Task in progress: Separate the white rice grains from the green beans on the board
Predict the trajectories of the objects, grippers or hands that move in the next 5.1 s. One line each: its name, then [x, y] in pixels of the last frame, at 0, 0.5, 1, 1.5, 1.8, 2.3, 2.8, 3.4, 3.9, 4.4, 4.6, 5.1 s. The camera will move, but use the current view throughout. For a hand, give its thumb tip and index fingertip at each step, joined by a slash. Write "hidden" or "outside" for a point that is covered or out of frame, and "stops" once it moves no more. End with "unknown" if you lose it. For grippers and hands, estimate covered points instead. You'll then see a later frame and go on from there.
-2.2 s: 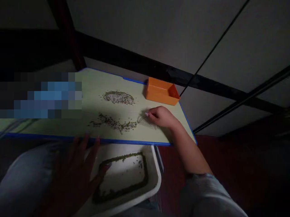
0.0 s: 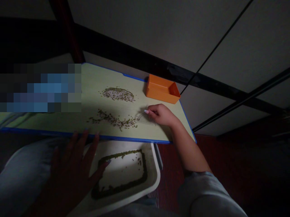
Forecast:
clear plastic protractor: [145, 116] [146, 118] [145, 119] [145, 119] [144, 119] [144, 120] [141, 122] [139, 123] [137, 121] [136, 124] stops
right hand: [146, 112]/[151, 118] [145, 114]/[151, 119] [144, 116]/[150, 121] [144, 116]/[150, 121] [144, 115]/[149, 121] [143, 116]/[149, 121] [139, 118]/[147, 123] [137, 119]/[144, 123] [135, 118]/[141, 122] [134, 120]/[142, 124] stops

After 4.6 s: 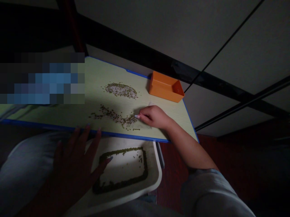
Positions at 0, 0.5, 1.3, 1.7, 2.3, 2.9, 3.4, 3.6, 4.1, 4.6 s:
clear plastic protractor: [138, 121] [137, 122] [135, 121] [135, 121] [134, 123] [133, 127] [136, 122] [134, 124] [129, 127] [147, 110]
left hand: [113, 159]/[100, 132] [113, 159]/[100, 132] [107, 157]/[99, 132] [108, 156]/[100, 131] [113, 161]/[99, 132] [109, 158]/[100, 132] [107, 156]/[100, 132] [107, 156]/[101, 132] [106, 157]/[100, 133] [104, 157]/[99, 133]
right hand: [136, 117]/[145, 121] [135, 118]/[143, 122] [133, 117]/[140, 121] [133, 116]/[141, 120] [131, 117]/[139, 122] [131, 121]/[139, 126] [134, 118]/[142, 123] [133, 118]/[140, 123] [128, 121]/[134, 125] [149, 102]/[152, 106]

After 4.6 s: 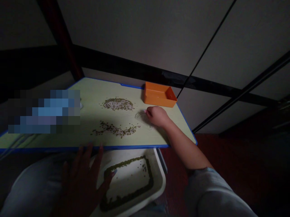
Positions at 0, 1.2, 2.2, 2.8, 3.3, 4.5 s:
clear plastic protractor: [144, 119] [135, 126] [151, 132] [150, 132] [149, 129] [152, 123]
right hand: [145, 111]/[148, 115] [135, 121]/[141, 125] [150, 129]/[153, 131] [149, 127]/[152, 131] [149, 125]/[153, 128] [153, 117]/[156, 119]

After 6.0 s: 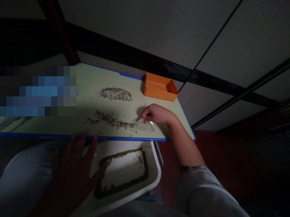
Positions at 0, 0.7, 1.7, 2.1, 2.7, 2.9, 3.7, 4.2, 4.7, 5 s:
clear plastic protractor: [143, 125] [142, 127] [141, 126] [147, 118] [146, 119] [146, 118] [144, 118] [143, 118] [146, 117] [140, 107]
right hand: [141, 121]/[147, 123] [138, 123]/[145, 125] [141, 122]/[146, 125] [148, 112]/[153, 117] [147, 113]/[150, 119] [147, 112]/[150, 118] [145, 112]/[148, 118] [144, 112]/[148, 118] [147, 111]/[151, 117] [146, 101]/[148, 108]

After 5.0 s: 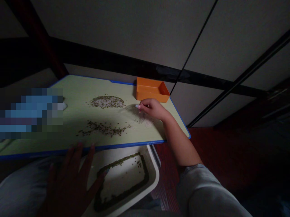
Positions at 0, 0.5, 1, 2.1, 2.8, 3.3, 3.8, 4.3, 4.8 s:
clear plastic protractor: [132, 112] [125, 120] [127, 124] [152, 121] [149, 124] [148, 121] [146, 121] [145, 124] [146, 126]
right hand: [137, 106]/[141, 113] [125, 120]/[132, 118] [125, 124]/[133, 123] [151, 117]/[154, 119] [150, 120]/[153, 123] [150, 117]/[153, 121] [147, 117]/[150, 120] [146, 119]/[149, 121] [145, 122]/[148, 124]

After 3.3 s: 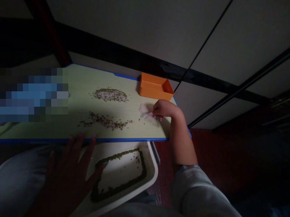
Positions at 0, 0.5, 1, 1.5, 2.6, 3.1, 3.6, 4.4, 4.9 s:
clear plastic protractor: [150, 118] [148, 118] [147, 121] [147, 123] [145, 126] [142, 130] [140, 133] [143, 118] [144, 119]
left hand: [101, 164]/[95, 139] [102, 163]/[94, 139] [103, 163]/[95, 138] [102, 164]/[95, 139] [104, 164]/[94, 139] stops
right hand: [152, 114]/[155, 118] [149, 113]/[152, 117] [148, 116]/[151, 118] [147, 118]/[150, 120] [143, 121]/[148, 123] [140, 126]/[147, 129] [138, 131]/[145, 132] [143, 113]/[148, 117] [145, 115]/[150, 119]

